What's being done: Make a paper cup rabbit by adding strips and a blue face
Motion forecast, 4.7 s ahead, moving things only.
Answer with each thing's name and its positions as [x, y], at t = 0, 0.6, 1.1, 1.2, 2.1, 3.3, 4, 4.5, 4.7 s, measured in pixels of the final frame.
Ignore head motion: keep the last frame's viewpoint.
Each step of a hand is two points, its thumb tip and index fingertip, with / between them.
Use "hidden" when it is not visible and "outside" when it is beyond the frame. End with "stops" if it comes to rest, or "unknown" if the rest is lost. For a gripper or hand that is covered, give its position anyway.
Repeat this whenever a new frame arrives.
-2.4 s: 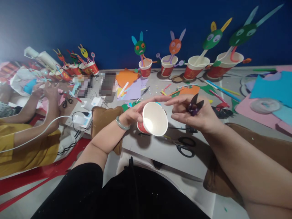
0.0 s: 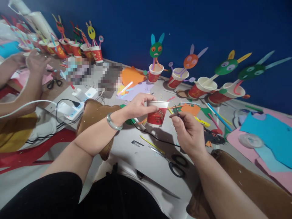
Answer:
red and white paper cup: [157, 114] [158, 113] [156, 115] [155, 115] [155, 116] [156, 107] [157, 106] [160, 104] [162, 106]
purple thread snips with black blades: [177, 113] [171, 118] [169, 118] [169, 118] [167, 115] [165, 117] [166, 116] [171, 116] [175, 117]
left hand: [159, 108]/[154, 108] [158, 109]/[155, 111] [157, 111]/[156, 111] [157, 111]/[158, 110] [160, 107]/[160, 108] [159, 109]/[161, 112] [161, 110]/[162, 112] [163, 112]/[166, 100] [164, 117]/[157, 79]
right hand: [172, 116]/[171, 119] [165, 117]/[165, 123] [164, 118]/[166, 123] [164, 117]/[165, 123] [163, 117]/[167, 125] [161, 116]/[167, 126] [161, 116]/[165, 124] [165, 115]/[167, 118] [168, 116]/[168, 118]

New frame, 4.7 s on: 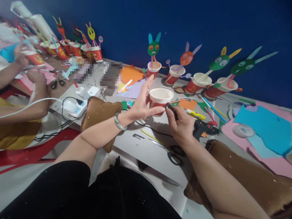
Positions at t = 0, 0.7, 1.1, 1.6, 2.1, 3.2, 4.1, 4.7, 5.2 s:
red and white paper cup: [160, 100] [157, 99] [157, 101] [158, 101] [156, 96] [156, 108] [154, 113] [154, 112] [155, 111]
purple thread snips with black blades: [172, 110] [172, 109] [173, 108] [174, 107] [175, 107] [171, 112] [163, 117] stops
left hand: [162, 110]/[155, 76] [161, 117]/[164, 84] [160, 117]/[163, 85] [160, 117]/[164, 85] [160, 111]/[159, 82] [151, 112]/[162, 102] [151, 117]/[161, 110] [150, 118]/[160, 111] [153, 117]/[146, 112]
right hand: [166, 109]/[166, 111] [166, 109]/[171, 111] [165, 108]/[166, 117] [163, 110]/[167, 116] [169, 107]/[172, 109] [166, 113]/[169, 114] [162, 118]/[165, 118] [160, 118]/[165, 117] [158, 117]/[166, 114]

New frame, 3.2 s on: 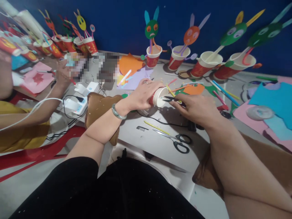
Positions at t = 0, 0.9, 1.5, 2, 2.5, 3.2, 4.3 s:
red and white paper cup: [159, 97] [157, 103] [157, 102] [158, 101] [160, 97] [162, 99] [165, 84]
purple thread snips with black blades: [175, 100] [167, 106] [167, 107] [169, 106] [171, 96] [175, 95] [172, 92]
left hand: [154, 103]/[164, 90] [155, 108]/[164, 99] [154, 109]/[164, 100] [157, 107]/[148, 103] [155, 106]/[162, 94] [162, 110]/[170, 91] unknown
right hand: [170, 101]/[173, 102] [166, 107]/[170, 107] [164, 108]/[170, 106] [162, 107]/[170, 103] [166, 98]/[171, 103] [169, 95]/[164, 97] [162, 94]/[172, 98]

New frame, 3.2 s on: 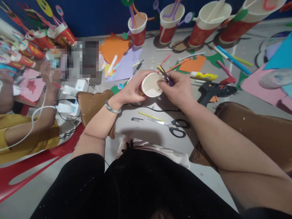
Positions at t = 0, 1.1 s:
red and white paper cup: [151, 85] [152, 68]
purple thread snips with black blades: [167, 78] [161, 76]
right hand: [159, 80]/[156, 82] [151, 80]/[162, 83]

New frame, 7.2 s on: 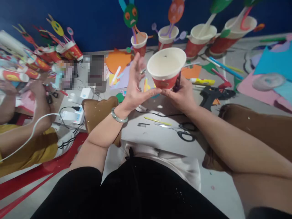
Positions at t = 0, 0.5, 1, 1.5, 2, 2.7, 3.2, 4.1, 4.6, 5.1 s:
red and white paper cup: [166, 69] [156, 82] [153, 81] [155, 85] [156, 89] [156, 88] [155, 88] [153, 85] [155, 87] [156, 86]
purple thread snips with black blades: [177, 83] [173, 87] [168, 92] [168, 93] [168, 96] [167, 96] [167, 96] [171, 93] stops
left hand: [156, 94]/[140, 57] [158, 95]/[151, 68] [151, 89]/[145, 67] [154, 89]/[151, 71] [155, 88]/[155, 76] [156, 87]/[155, 74] [159, 88]/[154, 76] [147, 86]/[147, 72] [151, 89]/[149, 74] [150, 89]/[149, 72]
right hand: [157, 91]/[162, 82] [161, 90]/[166, 82] [166, 95]/[170, 94] [165, 95]/[175, 95] [164, 97]/[169, 98] [164, 96]/[169, 100] [164, 95]/[169, 101] [166, 93]/[173, 97] [168, 93]/[173, 96] [167, 93]/[171, 94]

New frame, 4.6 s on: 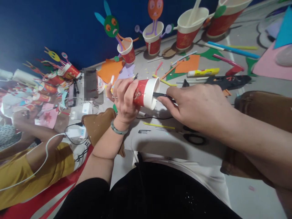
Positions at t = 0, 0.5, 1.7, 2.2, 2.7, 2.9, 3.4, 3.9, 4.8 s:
red and white paper cup: [146, 93] [144, 93] [143, 90] [146, 95] [147, 95] [148, 95] [151, 92] [152, 111] [145, 109]
purple thread snips with black blades: [164, 96] [162, 95] [165, 95] [165, 106] [173, 102] [165, 110] [178, 76] [169, 89] [159, 97]
left hand: [142, 96]/[135, 82] [139, 96]/[133, 81] [141, 92]/[132, 78] [147, 97]/[136, 81] [145, 92]/[137, 79] [149, 97]/[138, 80] [155, 100]/[152, 79] [152, 104]/[147, 104] [146, 96]/[140, 103]
right hand: [159, 97]/[168, 98] [159, 97]/[165, 96] [157, 97]/[157, 94] [161, 107]/[152, 100] [160, 104]/[158, 99] [159, 109]/[154, 104] [156, 87]/[168, 85] [152, 100]/[161, 99] [153, 104]/[165, 101]

